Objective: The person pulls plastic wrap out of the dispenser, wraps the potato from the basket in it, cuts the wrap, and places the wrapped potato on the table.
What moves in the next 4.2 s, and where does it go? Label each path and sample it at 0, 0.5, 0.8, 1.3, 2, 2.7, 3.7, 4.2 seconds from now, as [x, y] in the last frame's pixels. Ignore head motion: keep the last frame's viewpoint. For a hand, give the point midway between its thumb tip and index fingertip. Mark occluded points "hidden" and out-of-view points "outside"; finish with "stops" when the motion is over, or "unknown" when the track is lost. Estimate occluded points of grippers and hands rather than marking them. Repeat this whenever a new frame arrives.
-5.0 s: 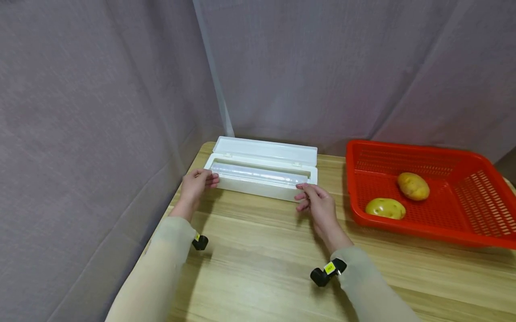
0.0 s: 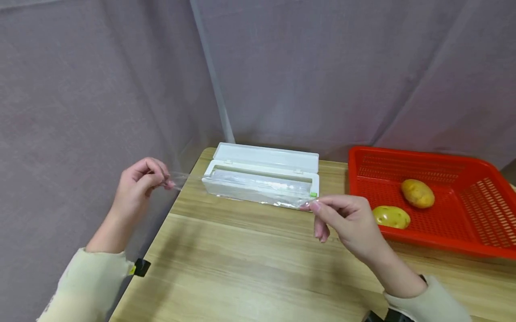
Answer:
clear plastic wrap sheet: [252, 191] [245, 218] [246, 231] [248, 241] [252, 235] [249, 239] [254, 241] [254, 241]
left hand: [170, 177] [170, 213] [181, 231] [194, 256] [196, 254] [203, 242] [222, 243] [224, 238]
right hand: [315, 209] [309, 264] [304, 288] [307, 305] [315, 309] [297, 265] [307, 269] [308, 255]

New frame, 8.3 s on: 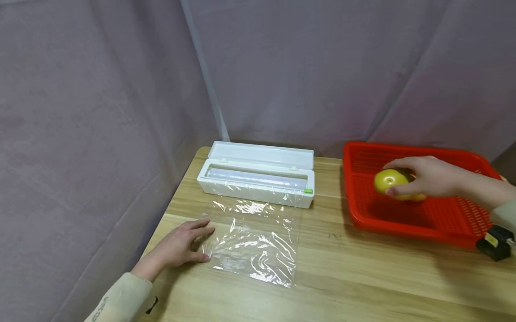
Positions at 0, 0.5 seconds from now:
glossy yellow potato: [393, 184] [357, 186]
right hand: [391, 182] [354, 186]

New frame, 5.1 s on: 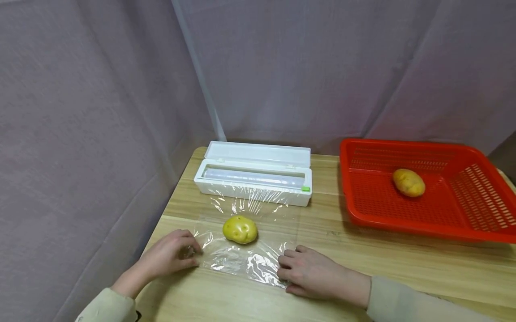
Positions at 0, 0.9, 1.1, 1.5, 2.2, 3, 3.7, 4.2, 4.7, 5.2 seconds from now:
clear plastic wrap sheet: [245, 239] [244, 235] [245, 232] [244, 223] [244, 222] [245, 222] [246, 222] [247, 222] [245, 218] [246, 216]
left hand: [209, 257] [205, 257] [204, 252] [201, 235] [208, 220] [210, 212] [245, 220] [245, 220] [245, 219] [245, 215]
right hand: [293, 283] [293, 273] [294, 269] [294, 251] [298, 236] [297, 236] [299, 235] [299, 242] [261, 247] [259, 238]

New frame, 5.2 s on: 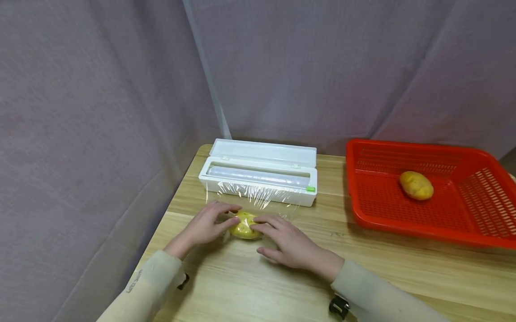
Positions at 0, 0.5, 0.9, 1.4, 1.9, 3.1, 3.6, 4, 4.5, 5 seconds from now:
clear plastic wrap sheet: [250, 215] [249, 214] [249, 214] [248, 212] [248, 209] [249, 204] [248, 204] [248, 203] stops
glossy yellow potato: [245, 225] [246, 224] [246, 224] [246, 220] [245, 216] [246, 209] [246, 209] [245, 207] [246, 204] [245, 202]
left hand: [249, 214] [247, 227] [248, 226] [248, 219] [250, 215] [251, 210] [250, 207] [251, 206] [251, 200] [249, 194]
right hand: [263, 237] [262, 233] [262, 229] [262, 219] [263, 216] [264, 208] [266, 211] [260, 208] [261, 205] [259, 201]

